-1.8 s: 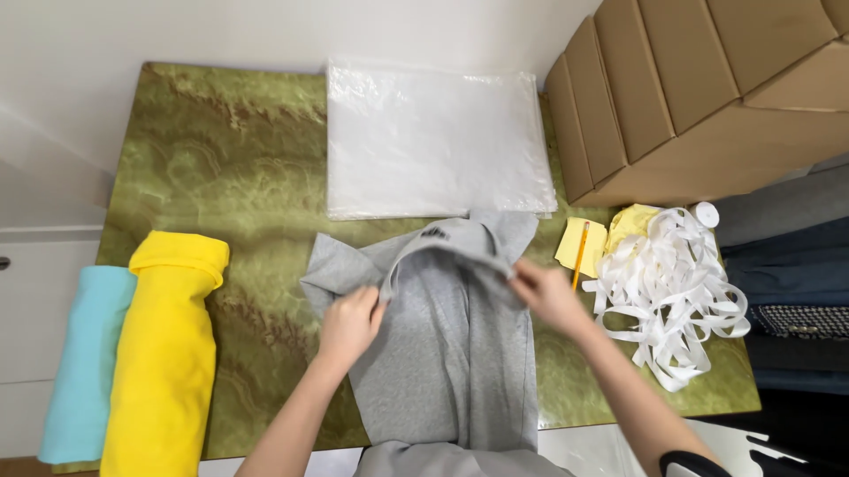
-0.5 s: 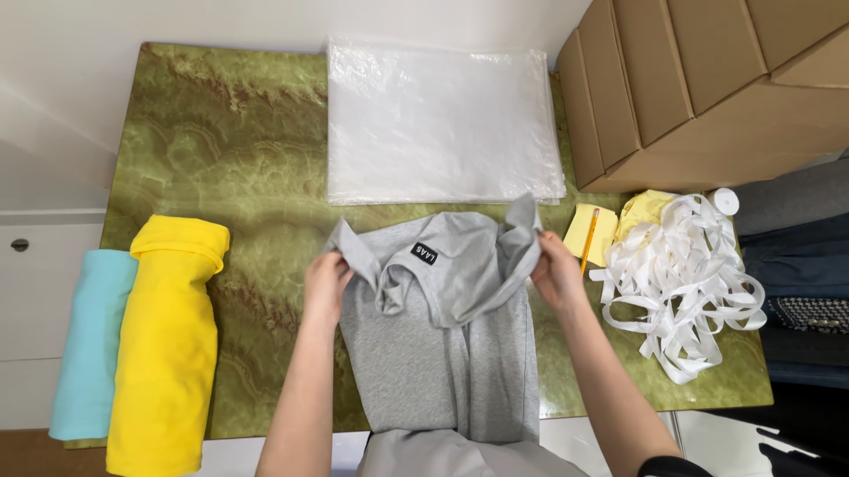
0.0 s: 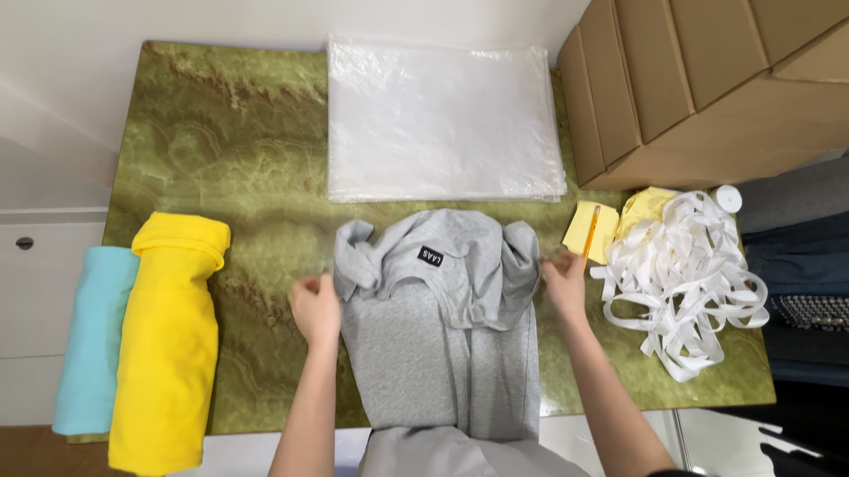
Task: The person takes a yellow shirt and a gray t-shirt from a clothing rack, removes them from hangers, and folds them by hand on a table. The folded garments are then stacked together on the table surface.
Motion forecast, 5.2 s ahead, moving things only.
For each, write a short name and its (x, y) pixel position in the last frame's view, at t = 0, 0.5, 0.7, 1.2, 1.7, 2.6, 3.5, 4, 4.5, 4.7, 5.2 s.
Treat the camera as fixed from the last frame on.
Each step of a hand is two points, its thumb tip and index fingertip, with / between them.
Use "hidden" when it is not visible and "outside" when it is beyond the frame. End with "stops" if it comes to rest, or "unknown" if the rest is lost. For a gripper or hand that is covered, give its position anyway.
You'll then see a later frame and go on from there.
gray t-shirt: (439, 315) (441, 312) (446, 304) (446, 318) (449, 313) (448, 271) (452, 283) (451, 278) (453, 286) stops
left hand: (331, 279)/(318, 283) (368, 258)/(359, 255) (362, 245)/(356, 245) (372, 288)/(347, 251) (373, 285)/(370, 271) (385, 262)/(378, 240) (370, 246)/(373, 230) (396, 284)/(386, 266) (385, 262)/(373, 223) (385, 265)/(363, 241) (369, 273)/(354, 263)
right hand: (542, 264)/(561, 252) (501, 254)/(509, 251) (531, 242)/(526, 241) (501, 272)/(514, 223) (488, 258)/(494, 241) (508, 243)/(513, 214) (488, 240)/(496, 214) (496, 253)/(506, 232) (496, 254)/(500, 225) (488, 265)/(490, 234) (485, 263)/(490, 238)

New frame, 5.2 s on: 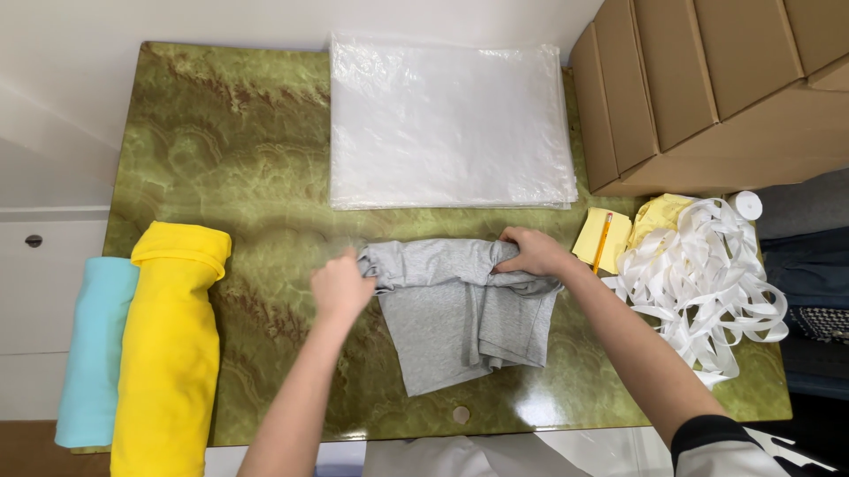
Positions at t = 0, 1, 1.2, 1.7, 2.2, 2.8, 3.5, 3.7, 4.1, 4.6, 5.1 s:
gray t-shirt: (459, 299) (468, 301) (469, 304) (470, 297) (471, 307) (470, 303) (474, 326) (473, 329) (477, 327) (412, 347) (271, 363)
left hand: (375, 281)/(360, 270) (418, 284)/(398, 247) (413, 289)/(401, 256) (404, 307)/(410, 295) (425, 311)/(412, 294) (416, 311)/(411, 311) (435, 350)/(425, 317) (434, 353)/(419, 316) (432, 356)/(416, 334) (381, 394)/(352, 380) (252, 430)/(224, 429)
right hand: (495, 273)/(500, 246) (503, 285)/(505, 253) (508, 286)/(510, 257) (504, 301)/(511, 277) (502, 295)/(507, 274) (505, 312)/(506, 286) (507, 341)/(501, 290) (509, 342)/(503, 294) (509, 335)/(505, 300) (457, 347)/(439, 301) (310, 321)/(286, 287)

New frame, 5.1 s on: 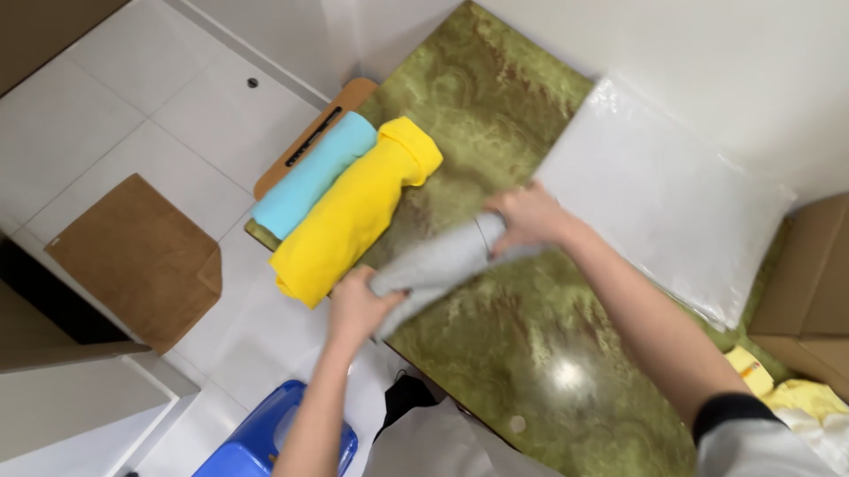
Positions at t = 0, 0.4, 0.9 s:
gray t-shirt: (444, 261) (329, 180) (324, 167)
left hand: (405, 296)/(381, 281) (303, 220)/(277, 216) (318, 209)/(303, 178)
right hand: (491, 253)/(489, 217) (371, 161)/(358, 124) (342, 166)/(324, 128)

